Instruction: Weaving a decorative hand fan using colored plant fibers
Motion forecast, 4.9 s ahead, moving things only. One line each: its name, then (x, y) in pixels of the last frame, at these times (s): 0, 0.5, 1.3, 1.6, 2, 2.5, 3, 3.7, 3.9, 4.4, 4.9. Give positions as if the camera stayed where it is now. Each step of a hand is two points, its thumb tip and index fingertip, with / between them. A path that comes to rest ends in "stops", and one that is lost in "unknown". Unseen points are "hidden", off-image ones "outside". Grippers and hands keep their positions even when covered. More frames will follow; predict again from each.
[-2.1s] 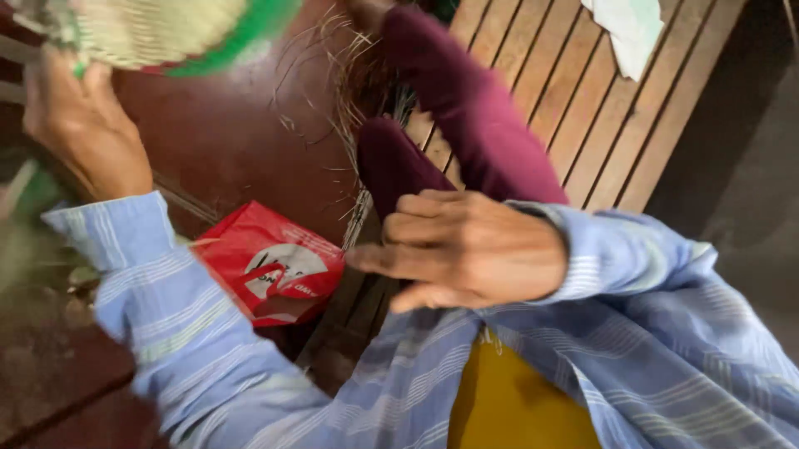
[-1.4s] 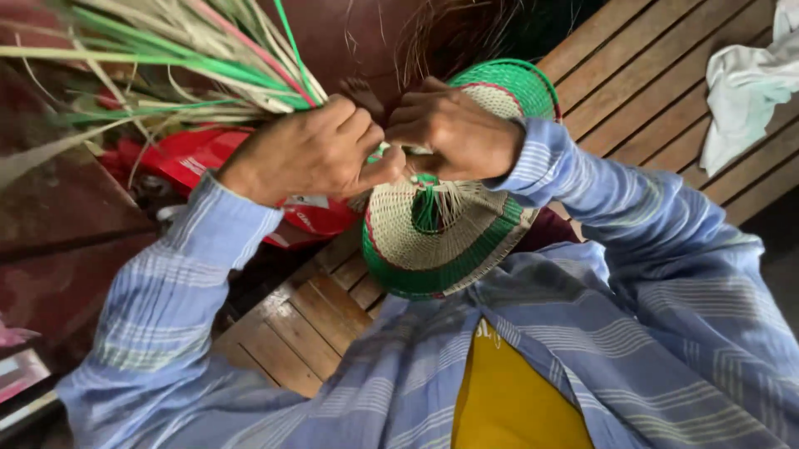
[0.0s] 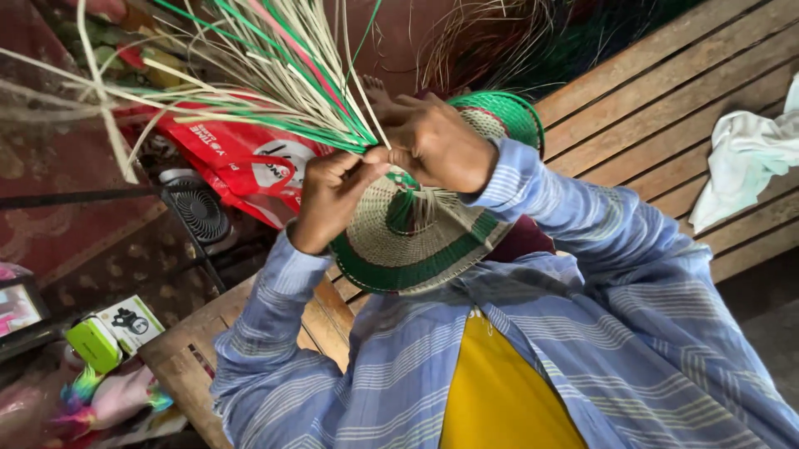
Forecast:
woven green and cream hand fan with loose fibers: (427, 193) (405, 195) (405, 209) (408, 199) (408, 197) (435, 200) (438, 201) (436, 202) (432, 192) (431, 193) (417, 158)
left hand: (379, 167)/(381, 162) (349, 161)/(352, 151) (370, 174)/(369, 161) (352, 168)/(358, 164) (361, 169)/(361, 177) (394, 199)/(396, 186) (391, 192)/(390, 182) (384, 188)/(387, 173) (378, 180)/(378, 160) (407, 178)/(386, 164) (367, 122)/(353, 143)
right hand: (356, 159)/(388, 158) (390, 176)/(392, 141) (373, 180)/(380, 173) (363, 154)/(369, 145) (357, 146)/(370, 141) (408, 137)/(393, 140) (384, 142)/(384, 132) (379, 93)/(361, 93) (405, 154)/(372, 148) (316, 138)/(303, 88) (406, 41)/(420, 48)

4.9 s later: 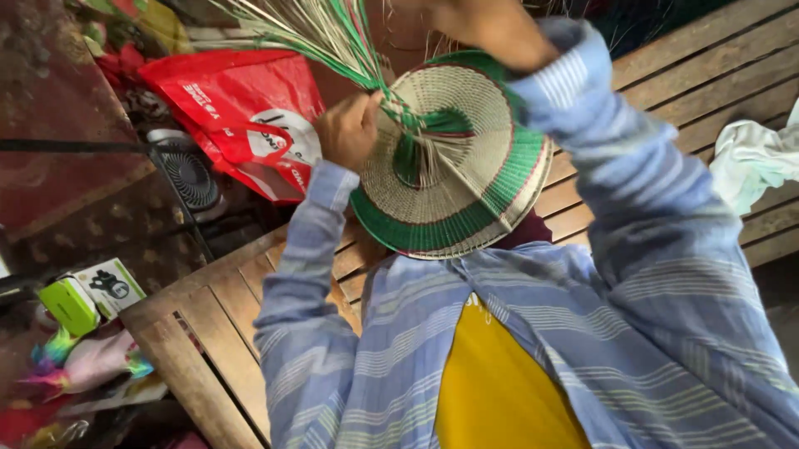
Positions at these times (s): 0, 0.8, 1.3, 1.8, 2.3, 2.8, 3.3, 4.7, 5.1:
woven green and cream hand fan with loose fibers: (431, 140) (442, 159) (442, 161) (456, 151) (478, 172) (466, 168) (456, 164) (395, 185) (402, 178)
left hand: (382, 96)/(365, 118) (397, 96)/(387, 115) (405, 105)/(401, 126) (414, 93)/(428, 84) (457, 145)/(438, 133) (439, 143)/(447, 119) (413, 125)/(389, 153) (355, 141)/(355, 98) (367, 121)/(362, 76)
right hand: (429, 13)/(443, 23) (402, 105)/(410, 101) (414, 108)/(403, 102) (469, 57)/(450, 69) (438, 56)/(447, 54) (386, 148)/(347, 107) (354, 106)/(390, 94) (360, 131)/(338, 124) (363, 117)/(356, 120)

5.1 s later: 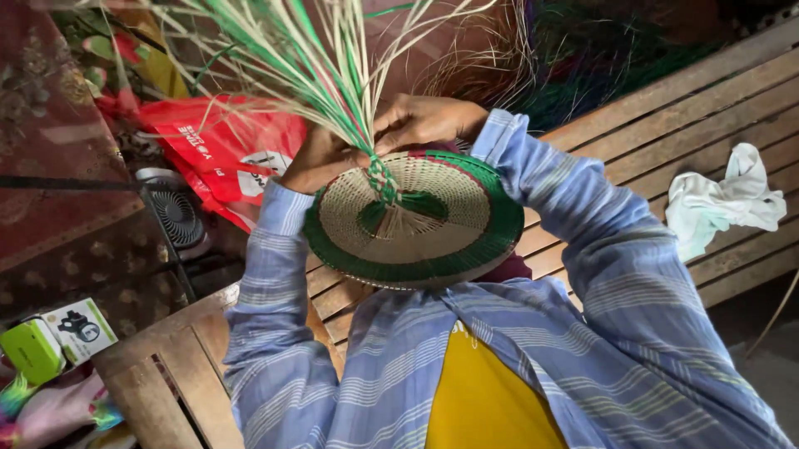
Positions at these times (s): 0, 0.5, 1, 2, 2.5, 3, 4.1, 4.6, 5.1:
woven green and cream hand fan with loose fibers: (402, 212) (408, 217) (419, 213) (450, 228) (448, 230) (439, 220) (437, 209) (460, 195) (480, 236)
left hand: (369, 160)/(364, 120) (362, 90)/(370, 114) (365, 153)/(300, 98) (433, 194)/(436, 179) (416, 210)/(423, 191) (422, 177)/(420, 174) (436, 137)/(443, 139) (456, 133)/(434, 109) (467, 203)/(459, 195)
right hand: (372, 156)/(364, 158) (378, 161)/(388, 165) (399, 149)/(417, 161) (472, 109)/(474, 123) (462, 119)/(467, 135) (456, 102)/(467, 124) (467, 85)/(473, 106) (486, 145)/(483, 160) (448, 130)/(456, 129)

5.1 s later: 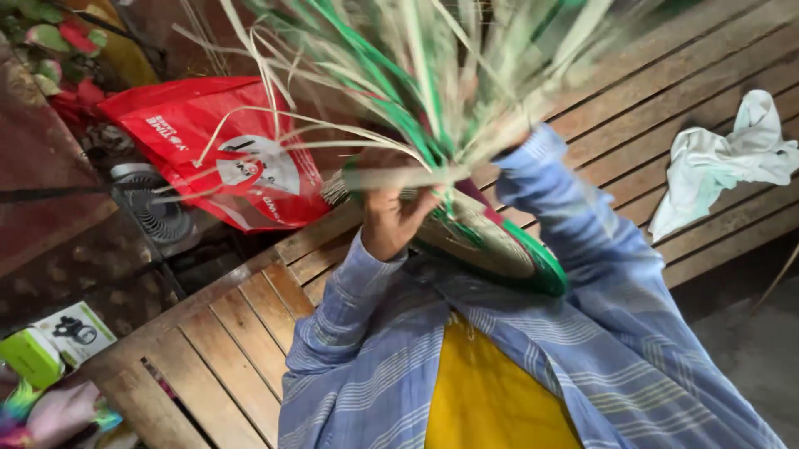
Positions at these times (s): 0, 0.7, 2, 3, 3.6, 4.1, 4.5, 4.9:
woven green and cream hand fan with loose fibers: (459, 227) (426, 170) (412, 183) (417, 181) (418, 188) (414, 192) (394, 211) (395, 222)
left hand: (444, 192)/(435, 183) (399, 100)/(389, 107) (376, 122)/(368, 137) (394, 133)/(383, 131) (395, 143)/(387, 131) (395, 145)/(380, 131) (375, 177)/(374, 143) (375, 179)/(370, 168)
right hand: (416, 112)/(427, 110) (430, 113)/(431, 85) (373, 119)/(375, 123) (410, 136)/(416, 143) (396, 119)/(399, 118) (382, 155)/(387, 135) (357, 184)/(370, 176) (375, 174)/(399, 183)

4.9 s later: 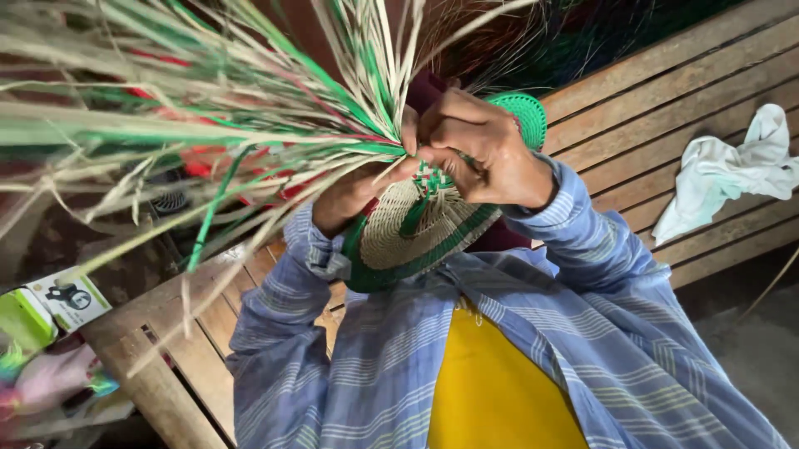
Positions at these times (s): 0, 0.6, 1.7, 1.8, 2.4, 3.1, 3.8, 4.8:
woven green and cream hand fan with loose fibers: (431, 200) (438, 193) (439, 174) (448, 153) (437, 74) (427, 96) (448, 136) (447, 104)
left hand: (414, 154)/(408, 143) (411, 159)/(417, 148) (369, 139)/(370, 140) (371, 133)/(376, 126) (383, 113)/(387, 96) (371, 122)/(378, 107) (410, 123)/(418, 103) (402, 132)/(394, 94)
right hand: (418, 148)/(439, 160) (431, 132)/(452, 148) (364, 130)/(362, 120) (380, 126)/(368, 125) (394, 177)/(382, 172) (422, 152)/(423, 152) (415, 118)/(419, 116) (408, 145)/(402, 148)

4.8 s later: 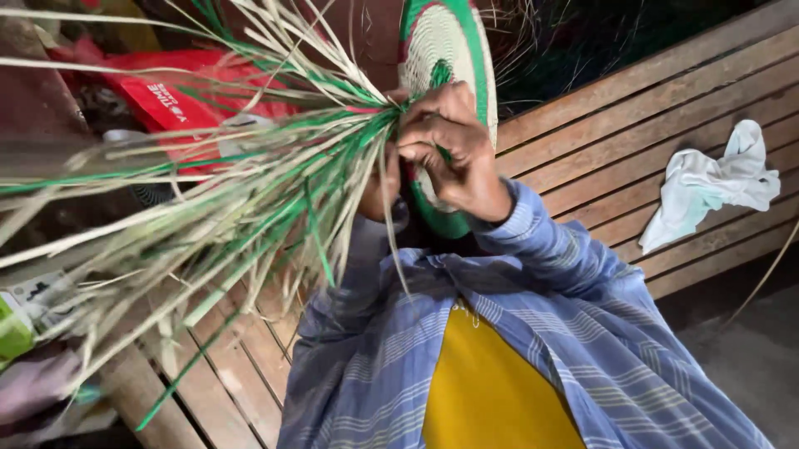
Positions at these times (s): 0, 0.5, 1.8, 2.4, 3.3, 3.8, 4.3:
woven green and cream hand fan with loose fibers: (443, 106) (415, 183) (424, 180) (425, 181) (414, 182) (412, 166) (415, 192)
left hand: (398, 133)/(390, 97) (386, 123)/(376, 108) (392, 119)/(395, 110) (392, 121)/(401, 110) (372, 115)/(375, 104) (434, 41)/(450, 42) (500, 99)/(480, 115)
right hand: (405, 142)/(400, 146) (390, 101)/(407, 104) (407, 93)/(408, 93) (417, 71)/(427, 77) (440, 104)/(412, 116) (475, 81)/(473, 56) (517, 76)/(535, 72)

